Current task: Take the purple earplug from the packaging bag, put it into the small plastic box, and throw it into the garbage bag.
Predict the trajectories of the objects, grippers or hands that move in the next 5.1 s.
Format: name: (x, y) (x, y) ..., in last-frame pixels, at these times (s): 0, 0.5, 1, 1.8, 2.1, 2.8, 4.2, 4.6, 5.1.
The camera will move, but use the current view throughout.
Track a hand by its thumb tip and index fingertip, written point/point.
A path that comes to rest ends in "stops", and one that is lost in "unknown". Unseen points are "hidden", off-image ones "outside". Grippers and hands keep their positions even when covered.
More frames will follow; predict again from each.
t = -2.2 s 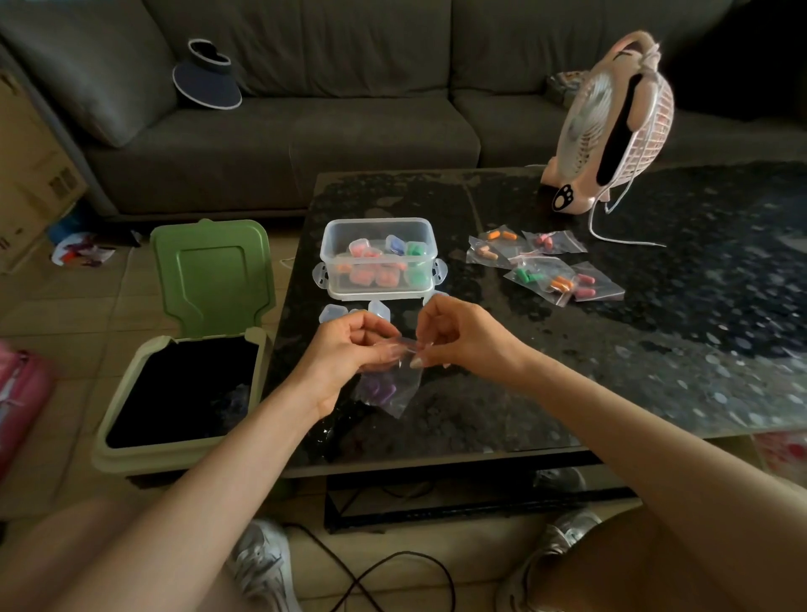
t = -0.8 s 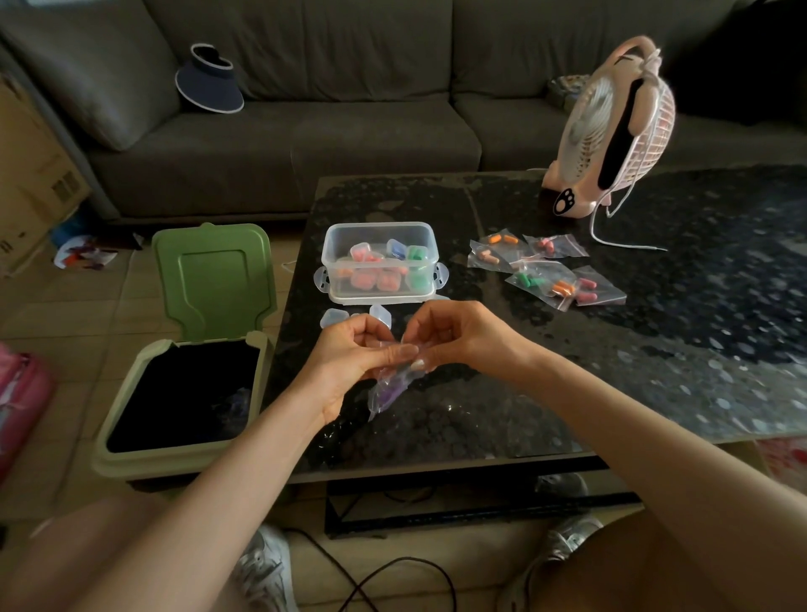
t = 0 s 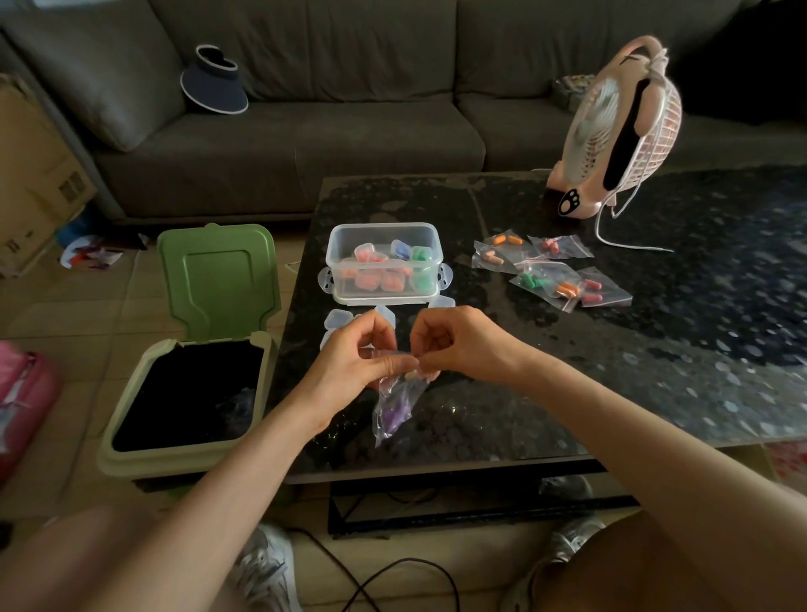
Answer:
clear zip bag for purple earplugs: (396, 404) (404, 388) (397, 391) (396, 376) (402, 365) (400, 355) (460, 369) stops
purple earplug: (400, 413) (411, 395) (406, 400) (423, 378) (422, 355) (398, 383) (389, 370) stops
purple earplug: (391, 421) (403, 404) (398, 409) (416, 386) (413, 364) (392, 388) (395, 380) stops
small clear plastic box: hidden hidden hidden (467, 319) hidden hidden (471, 322) (414, 318) (393, 342)
left hand: (422, 361)/(398, 350) (407, 355)/(394, 357) (408, 346)/(386, 353) (370, 341)/(370, 358) (378, 352)/(380, 369) (383, 358)/(385, 374) (386, 356)/(390, 357) (395, 342)/(399, 342) (410, 343)/(403, 336)
right hand: (414, 370)/(418, 356) (406, 369)/(407, 358) (405, 360)/(415, 369) (436, 374)/(428, 367) (447, 362)/(427, 342) (426, 334)/(426, 333) (453, 322)/(469, 309) (408, 331)/(407, 310) (390, 365)/(378, 330)

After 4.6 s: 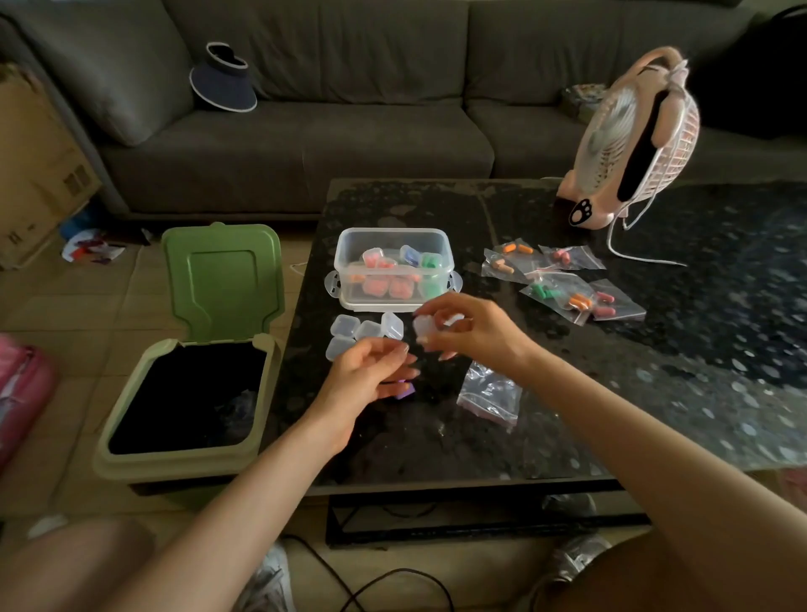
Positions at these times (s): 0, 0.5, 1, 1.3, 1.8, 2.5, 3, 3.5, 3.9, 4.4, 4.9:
purple earplug: (400, 384) (400, 384) (400, 384) (400, 384) (400, 384) (400, 384) (400, 384) (400, 384) (398, 380) (380, 356) (385, 352)
purple earplug: (405, 391) (405, 391) (405, 391) (405, 391) (405, 391) (387, 402) (384, 399) (377, 371) (373, 366) (384, 367) (387, 359)
small clear plastic box: (425, 328) (403, 353) (402, 357) (395, 354) (373, 351) (363, 363) (365, 359) (374, 364) (371, 360) (380, 358) (382, 351)
left hand: (404, 352)/(408, 351) (422, 355)/(413, 345) (418, 353)/(405, 346) (402, 357)/(398, 348) (390, 377)/(383, 354) (383, 382)/(357, 348) (377, 381)/(357, 354) (392, 383)/(365, 351) (387, 381)/(358, 349) (394, 380)/(370, 349) (399, 369)/(372, 333)
right hand: (419, 341)/(417, 319) (399, 376)/(388, 339) (397, 374)/(389, 341) (403, 363)/(387, 333) (397, 363)/(396, 342) (396, 401)/(390, 392) (378, 400)/(387, 387) (382, 352)/(382, 349) (401, 380)/(390, 367) (379, 357)/(384, 349) (385, 344)/(390, 346)

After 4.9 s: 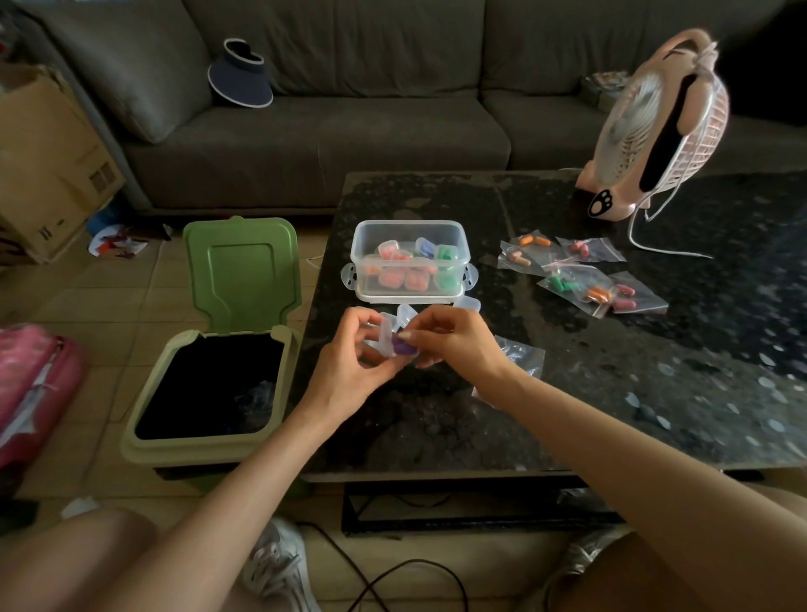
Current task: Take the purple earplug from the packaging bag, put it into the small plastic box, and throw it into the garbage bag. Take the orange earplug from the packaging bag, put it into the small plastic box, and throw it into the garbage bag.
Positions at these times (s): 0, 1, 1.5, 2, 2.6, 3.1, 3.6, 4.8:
clear zip bag for purple earplugs: (517, 366) (517, 366) (514, 372) (500, 371) (249, 329) hidden hidden hidden
purple earplug: (402, 342) (450, 273) (409, 272) (409, 272) (409, 272) (409, 272) hidden hidden
purple earplug: (403, 350) (450, 278) (409, 275) (409, 275) (409, 275) (409, 275) hidden hidden
small clear plastic box: (398, 342) (450, 275) (409, 272) stops
clear zip bag for orange earplugs: (598, 294) (598, 294) (598, 294) (598, 294) (598, 294) (598, 294) (605, 287) (458, 311)
orange earplug: (600, 291) (600, 291) (600, 291) (600, 291) (600, 291) (600, 291) (610, 293) (486, 328)
orange earplug: (595, 297) (595, 297) (595, 297) (595, 297) (595, 297) (595, 297) hidden (475, 327)
left hand: (416, 359)/(389, 323) (468, 378)/(463, 365) (504, 415)/(503, 398) (479, 379)/(475, 380) (215, 332)/(217, 333) (242, 369)/(222, 359) (406, 310)/(409, 306) (422, 315)/(426, 316)
right hand: (402, 335)/(406, 337) (449, 265)/(453, 266) (438, 233)/(436, 232) (445, 273)/(437, 269) (451, 288)/(444, 285) (454, 293)/(447, 290) (528, 282)/(521, 273) (481, 314)/(475, 312)

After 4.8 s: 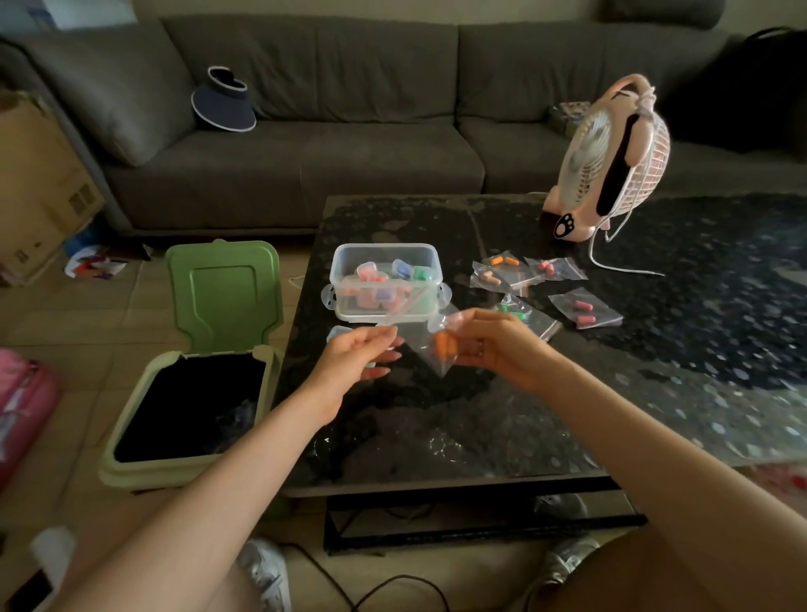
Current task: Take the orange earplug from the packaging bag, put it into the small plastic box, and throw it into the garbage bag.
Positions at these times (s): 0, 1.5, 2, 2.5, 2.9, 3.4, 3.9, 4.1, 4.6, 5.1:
clear zip bag for orange earplugs: (426, 331) (406, 405) (411, 402) (403, 404) (408, 399) (422, 401) (412, 393) (411, 397) (406, 400) (400, 416)
orange earplug: (451, 346) (415, 420) (419, 418) (416, 423) (428, 416) (439, 421) (429, 413) (428, 412) (413, 415) (419, 424)
orange earplug: (441, 344) (402, 422) (405, 421) (401, 424) (413, 418) (425, 424) (416, 418) (416, 418) (400, 418) (415, 433)
left hand: (395, 334)/(400, 335) (399, 380)/(396, 371) (402, 376)/(406, 375) (394, 374)/(393, 376) (396, 366)/(394, 371) (401, 364)/(399, 368) (393, 377)/(384, 368) (390, 378)/(385, 372) (392, 371)/(389, 359) (401, 380)/(397, 385)
right hand: (449, 332)/(444, 330) (413, 375)/(411, 371) (413, 366)/(416, 366) (405, 364)/(409, 373) (408, 384)/(401, 367) (408, 375)/(408, 368) (412, 341)/(400, 343) (410, 374)/(400, 356) (414, 368)/(414, 362) (407, 389)/(406, 380)

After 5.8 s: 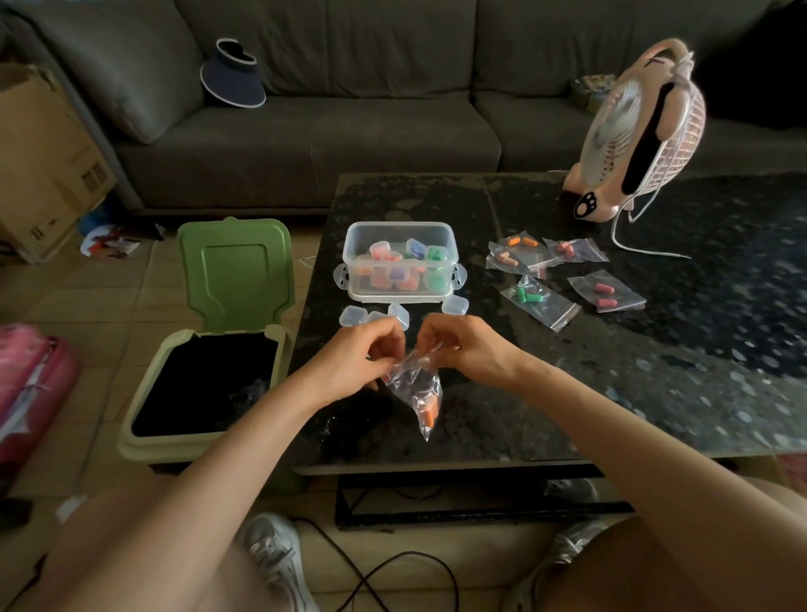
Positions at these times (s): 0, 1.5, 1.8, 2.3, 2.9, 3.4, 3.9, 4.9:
clear zip bag for orange earplugs: (416, 394) (445, 348) (447, 344) (477, 354) (467, 358) stops
orange earplug: (434, 406) (428, 364) (438, 374) (454, 392) (454, 392) (454, 392) (454, 392) (432, 367)
orange earplug: (429, 416) (413, 372) (412, 376) stops
small clear plastic box: (455, 305) (455, 305) (455, 305) (455, 305) (455, 304) (410, 308) (411, 334) (389, 342)
left hand: (401, 364)/(405, 358) (409, 350)/(414, 367) (408, 342)/(417, 360) (410, 341)/(416, 351) (424, 358)/(423, 357) (408, 319)/(416, 308) (426, 341)/(416, 335) (394, 343)/(372, 330)
right hand: (422, 363)/(423, 355) (469, 323)/(466, 321) (469, 318)/(464, 319) (504, 331)/(498, 324) (450, 308)/(462, 288) (406, 322)/(415, 312) (406, 365)/(414, 313) (439, 394)/(437, 377)

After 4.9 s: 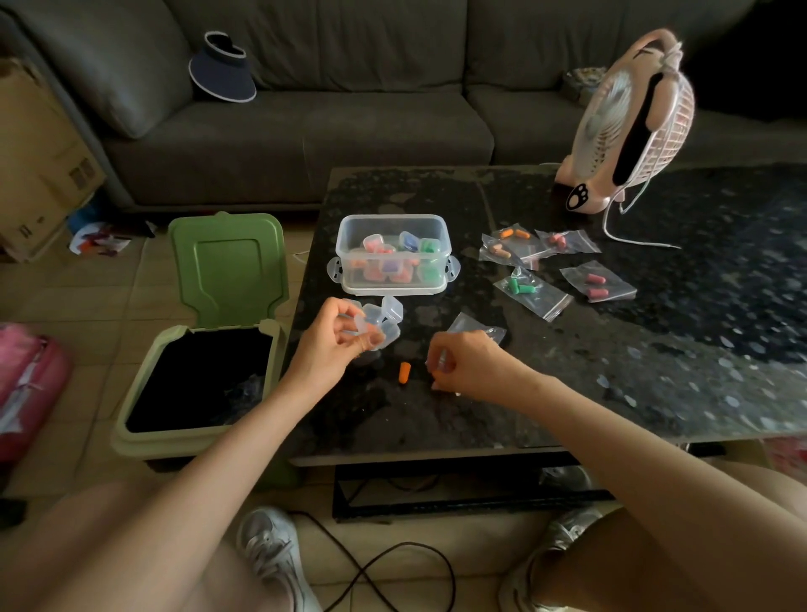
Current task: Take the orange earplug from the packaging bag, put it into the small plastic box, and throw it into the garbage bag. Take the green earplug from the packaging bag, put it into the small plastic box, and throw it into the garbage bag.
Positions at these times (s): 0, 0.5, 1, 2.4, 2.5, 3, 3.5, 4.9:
clear zip bag for orange earplugs: (472, 338) (472, 338) (472, 338) (472, 338) (472, 338) (468, 329) (402, 292) hidden
orange earplug: (426, 357) (416, 345) (398, 338) (406, 318) (417, 295) (411, 233) stops
orange earplug: (403, 372) (407, 347) (391, 342) (402, 322) (414, 299) (407, 235) stops
small clear plastic box: (382, 332) (376, 342) (386, 340) (403, 318) (415, 296) (410, 234) stops
left hand: (387, 334)/(365, 321) (378, 355)/(361, 327) (395, 352)/(378, 322) (415, 328)/(389, 294) (408, 320)/(388, 304) (449, 359)/(446, 346) (363, 297)/(362, 296) (388, 308)/(387, 308)
right hand: (433, 385)/(431, 367) (408, 345)/(409, 339) (391, 337)/(389, 324) (404, 309)/(412, 295) (414, 288)/(424, 272) (417, 236)/(425, 223) (434, 268)/(426, 263) (533, 311)/(547, 289)

